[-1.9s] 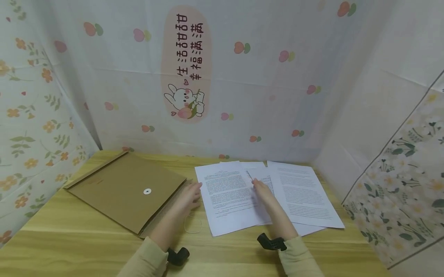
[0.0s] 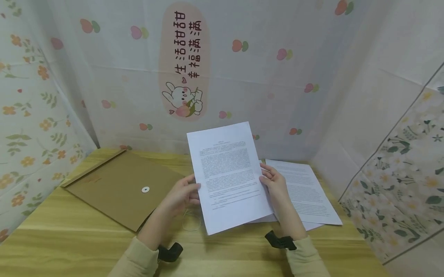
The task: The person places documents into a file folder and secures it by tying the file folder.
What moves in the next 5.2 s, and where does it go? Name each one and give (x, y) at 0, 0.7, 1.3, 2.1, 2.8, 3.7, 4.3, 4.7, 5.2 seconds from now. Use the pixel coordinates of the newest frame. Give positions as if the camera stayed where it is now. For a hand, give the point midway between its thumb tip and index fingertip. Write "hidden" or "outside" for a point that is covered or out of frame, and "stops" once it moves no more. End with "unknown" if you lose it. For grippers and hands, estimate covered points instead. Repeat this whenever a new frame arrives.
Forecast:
white printed document with title: (228, 175) (206, 174) (200, 167) (210, 191) (213, 209) (212, 209) (209, 213) (206, 209) (207, 205)
left hand: (204, 181) (183, 177) (172, 173) (155, 193) (152, 210) (145, 213) (147, 215) (147, 216) (150, 218)
right hand: (262, 171) (250, 183) (240, 190) (252, 203) (256, 216) (256, 217) (253, 219) (249, 213) (248, 209)

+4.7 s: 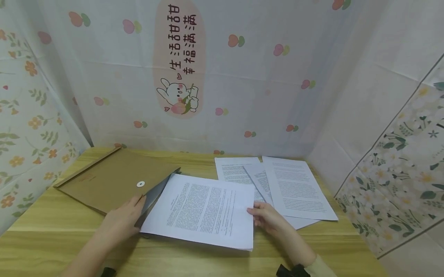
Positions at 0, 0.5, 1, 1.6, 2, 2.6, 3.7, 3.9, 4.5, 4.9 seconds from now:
white printed document with title: (203, 208) (204, 203) (195, 201) (185, 200) (174, 198) (163, 200) (160, 199) (159, 198) (159, 194) hidden
right hand: (246, 211) (245, 206) (238, 204) (226, 202) (213, 200) (201, 203) (175, 195) (172, 193) (168, 190) (165, 190)

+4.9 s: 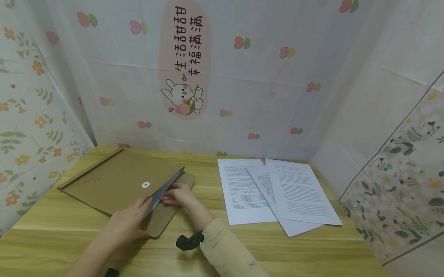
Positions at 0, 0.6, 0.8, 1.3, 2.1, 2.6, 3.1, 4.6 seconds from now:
left hand: (152, 218) (152, 218) (151, 219) (157, 223) (187, 195) (218, 190) (244, 187) (272, 190)
right hand: (168, 191) (169, 190) (171, 192) (179, 194) (234, 186) (275, 180) (317, 181) (331, 196)

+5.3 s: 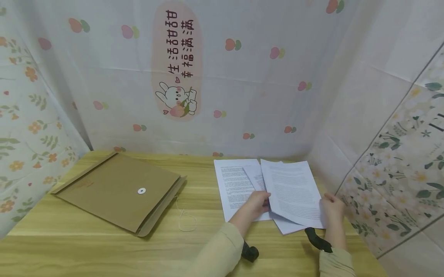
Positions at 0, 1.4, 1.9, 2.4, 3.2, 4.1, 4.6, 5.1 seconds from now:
white printed document with paragraphs: (293, 191) (286, 175) (270, 177) (252, 169) (233, 151) (235, 169) (221, 186) (211, 203)
left hand: (274, 195) (263, 188) (251, 179) (232, 169) (213, 165) (183, 173) (163, 187) (155, 212)
right hand: (329, 197) (320, 181) (307, 176) (291, 175) (269, 175) (275, 185) (260, 199) (252, 209)

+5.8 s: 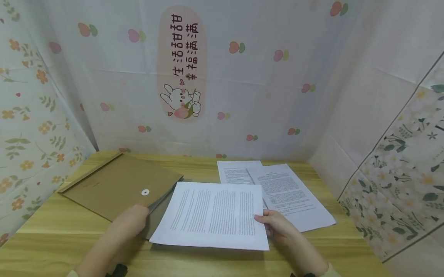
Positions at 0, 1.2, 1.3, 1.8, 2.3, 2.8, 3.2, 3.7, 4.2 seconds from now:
white printed document with paragraphs: (213, 212) (207, 201) (206, 197) (190, 202) (173, 204) (167, 202) (167, 202) (166, 201) (165, 198)
right hand: (254, 217) (246, 203) (246, 202) (229, 208) (211, 213) (194, 205) (181, 202) (176, 202) (171, 198)

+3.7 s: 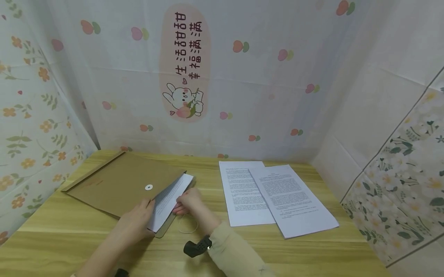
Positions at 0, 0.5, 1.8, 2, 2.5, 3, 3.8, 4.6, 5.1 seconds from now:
left hand: (154, 219) (156, 220) (158, 223) (159, 225) (176, 220) (213, 199) (248, 199) (257, 193) (260, 193)
right hand: (177, 203) (173, 198) (172, 194) (176, 194) (196, 190) (225, 181) (283, 182) (327, 193) (325, 194)

